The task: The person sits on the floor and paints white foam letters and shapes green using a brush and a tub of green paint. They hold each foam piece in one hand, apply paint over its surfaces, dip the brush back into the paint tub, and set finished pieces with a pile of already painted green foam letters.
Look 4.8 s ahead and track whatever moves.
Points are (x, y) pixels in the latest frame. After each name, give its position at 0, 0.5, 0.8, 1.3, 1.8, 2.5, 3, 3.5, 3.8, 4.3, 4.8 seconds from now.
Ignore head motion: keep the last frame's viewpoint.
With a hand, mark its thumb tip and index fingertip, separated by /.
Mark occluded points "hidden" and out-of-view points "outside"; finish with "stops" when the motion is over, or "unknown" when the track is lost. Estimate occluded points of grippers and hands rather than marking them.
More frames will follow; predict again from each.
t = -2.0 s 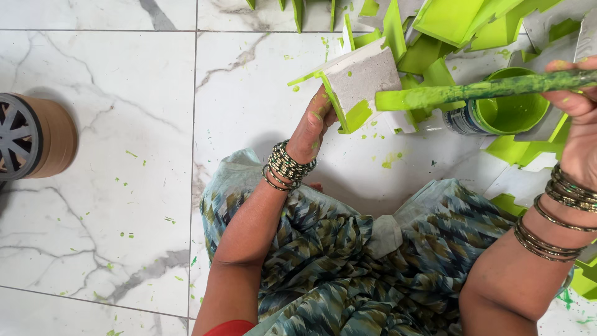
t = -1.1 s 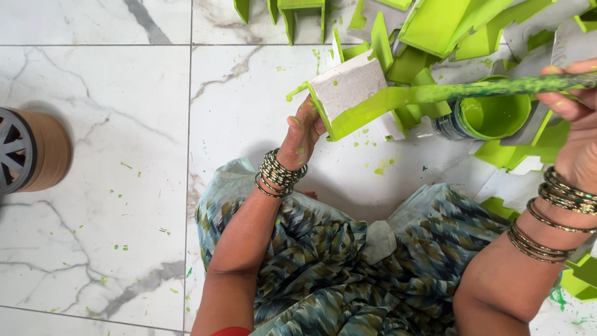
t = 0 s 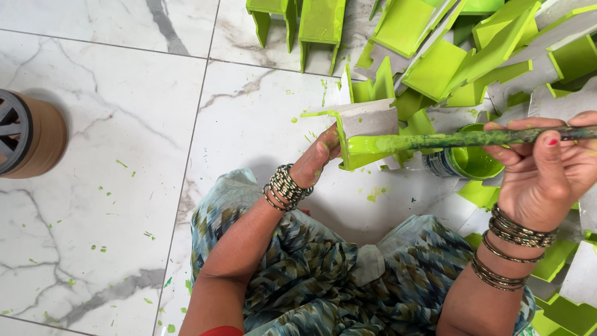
notched foam piece, white and green: (366, 133) (366, 134) (365, 133) (366, 136) (367, 137) (371, 144) (372, 147) (371, 149) (370, 148) (368, 146) (366, 144)
long-handled paintbrush: (476, 139) (497, 136) (513, 129) (478, 143) (480, 147) (489, 142) (487, 138) (474, 135) (476, 138) (479, 135) (504, 133)
left hand: (318, 146)/(357, 116) (316, 145)/(355, 116) (309, 141)/(348, 114) (317, 150)/(355, 119) (319, 150)/(356, 120) (322, 157)/(359, 127) (327, 164)/(363, 128) stops
right hand: (550, 137)/(559, 130) (581, 140)/(561, 140) (577, 135)/(556, 135) (559, 143)/(557, 138) (563, 151)/(552, 150) (578, 156)/(549, 150) (575, 152)/(546, 148) (562, 148)/(546, 141) (563, 151)/(538, 150) (567, 148)/(552, 141) (588, 157)/(562, 149)

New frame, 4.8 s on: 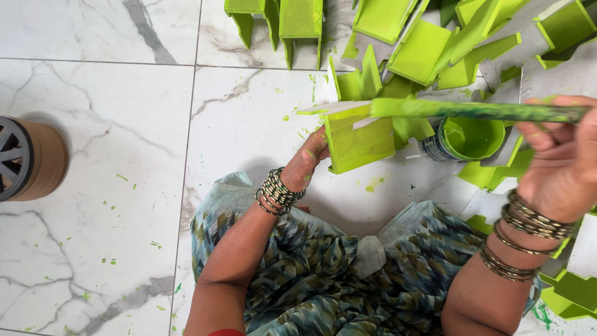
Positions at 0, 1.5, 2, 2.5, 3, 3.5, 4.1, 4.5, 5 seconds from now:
notched foam piece, white and green: (359, 135) (353, 131) (347, 127) (342, 123) (334, 113) (330, 111) (321, 110) (309, 104) (288, 96)
long-handled paintbrush: (499, 111) (515, 111) (519, 110) (516, 118) (506, 128) (503, 122) (551, 124) (489, 120) (533, 126)
left hand: (304, 153)/(339, 119) (294, 147)/(334, 116) (278, 140)/(326, 114) (269, 134)/(321, 111) (251, 122)/(314, 101) (246, 117)/(311, 98) (230, 109)/(300, 91) (222, 110)/(289, 89) (221, 108)/(275, 85)
right hand: (588, 127)/(561, 121) (590, 126)/(570, 121) outside/(565, 123) outside/(564, 127) outside/(571, 138) (596, 145)/(564, 136) (572, 143)/(585, 138) (487, 117)/(502, 110) (531, 128)/(549, 119)

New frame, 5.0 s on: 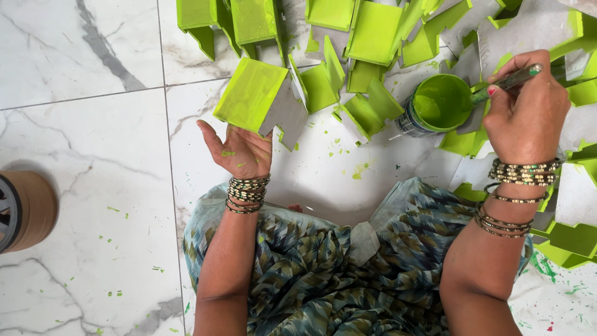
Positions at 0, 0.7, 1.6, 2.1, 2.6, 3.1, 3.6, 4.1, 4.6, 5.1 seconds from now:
notched foam piece, white and green: (259, 100) (269, 97) (317, 121) (325, 130) (327, 131) (327, 132) (324, 133) (322, 131) stops
long-handled paintbrush: (499, 87) (518, 82) (488, 70) (418, 95) (416, 101) (411, 104) (409, 107) (415, 105) (416, 98) (431, 90)
left hand: (195, 124)/(245, 92) (203, 127)/(253, 88) (219, 121)/(281, 126) (226, 122)/(295, 137) (232, 123)/(306, 111) (233, 126)/(305, 110) (225, 121)/(300, 123) (222, 124)/(294, 104) (222, 124)/(299, 103) (221, 122)/(298, 101)
right hand: (498, 89)/(512, 77) (519, 86)/(531, 78) (551, 96)/(550, 88) (478, 91)/(495, 81) (481, 92)/(485, 89) (471, 97)/(480, 91) (467, 100)/(481, 92) (472, 104)/(478, 90) (476, 100)/(475, 90) (499, 97)/(488, 88)

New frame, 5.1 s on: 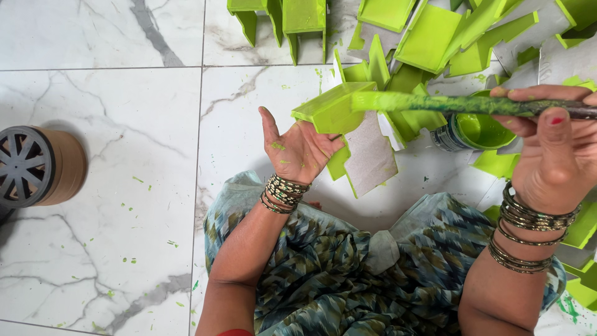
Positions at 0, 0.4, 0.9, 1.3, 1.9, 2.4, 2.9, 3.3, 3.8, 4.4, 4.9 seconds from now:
notched foam piece, white and green: (354, 129) (352, 126) (351, 123) (350, 120) (350, 120) (349, 117) (347, 115) (343, 113) stops
long-handled paintbrush: (480, 105) (492, 107) (484, 111) (495, 103) (485, 119) (513, 98) (478, 117) (466, 146) (464, 160) (481, 162) (487, 154)
left hand: (256, 108)/(335, 97) (254, 109)/(331, 94) (251, 109)/(329, 92) (250, 108)/(327, 92) (249, 108)/(327, 93) (249, 109)/(322, 92) (250, 111)/(320, 93) (247, 109)/(318, 92) (248, 109)/(316, 91) (246, 110)/(311, 88) (244, 109)/(311, 85)
right hand: (557, 121)/(544, 110) (580, 112)/(547, 109) (565, 112)/(544, 111) (573, 109)/(543, 106) (563, 119)/(536, 116) outside/(578, 95) (533, 132)/(546, 125) (477, 153)/(506, 141) (469, 173)/(499, 163) (483, 172)/(511, 164) (489, 164)/(523, 153)

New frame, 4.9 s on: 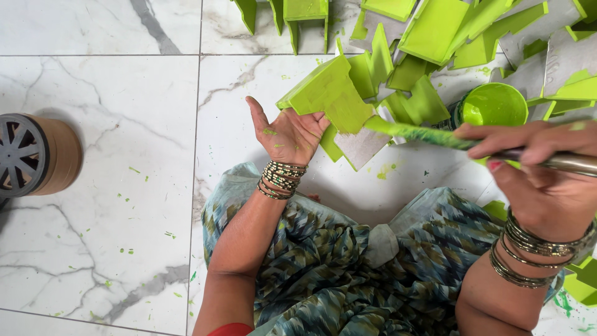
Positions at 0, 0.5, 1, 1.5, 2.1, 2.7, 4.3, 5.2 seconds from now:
notched foam piece, white and green: (340, 104) (339, 100) (337, 99) (334, 99) (334, 97) (330, 99) (323, 85) (324, 82)
long-handled paintbrush: (490, 149) (497, 152) (463, 165) (454, 178) (493, 179) (518, 102) (589, 86) (502, 104)
left hand: (243, 99)/(312, 76) (242, 100)/(308, 76) (240, 97)/(307, 76) (243, 98)/(309, 78) (241, 96)/(306, 75) (240, 94)/(301, 77) (229, 94)/(296, 64) (229, 95)/(296, 64)
right hand: (492, 159)/(527, 149) (492, 163)/(516, 158) (459, 177)/(476, 180) (449, 183)/(467, 186) (497, 197)/(499, 190) (512, 100)/(529, 95) outside (534, 110)/(572, 103)

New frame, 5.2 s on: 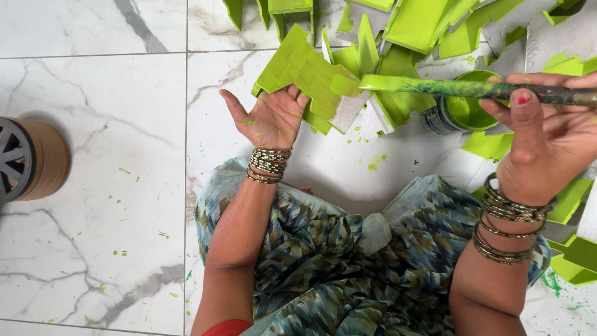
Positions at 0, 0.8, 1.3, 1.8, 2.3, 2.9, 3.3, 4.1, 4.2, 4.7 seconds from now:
long-handled paintbrush: (485, 90) (472, 93) (462, 97) (455, 101) (457, 108) (444, 112) (462, 120) (438, 144) (463, 146) (438, 152)
right hand: (516, 94)/(552, 85) (490, 99)/(531, 88) (471, 98)/(515, 91) (461, 105)/(505, 94) (461, 108)/(503, 103) (445, 114)/(486, 101) (459, 118)/(500, 110) (430, 146)/(463, 131) (445, 145)/(483, 135) (425, 155)/(463, 142)

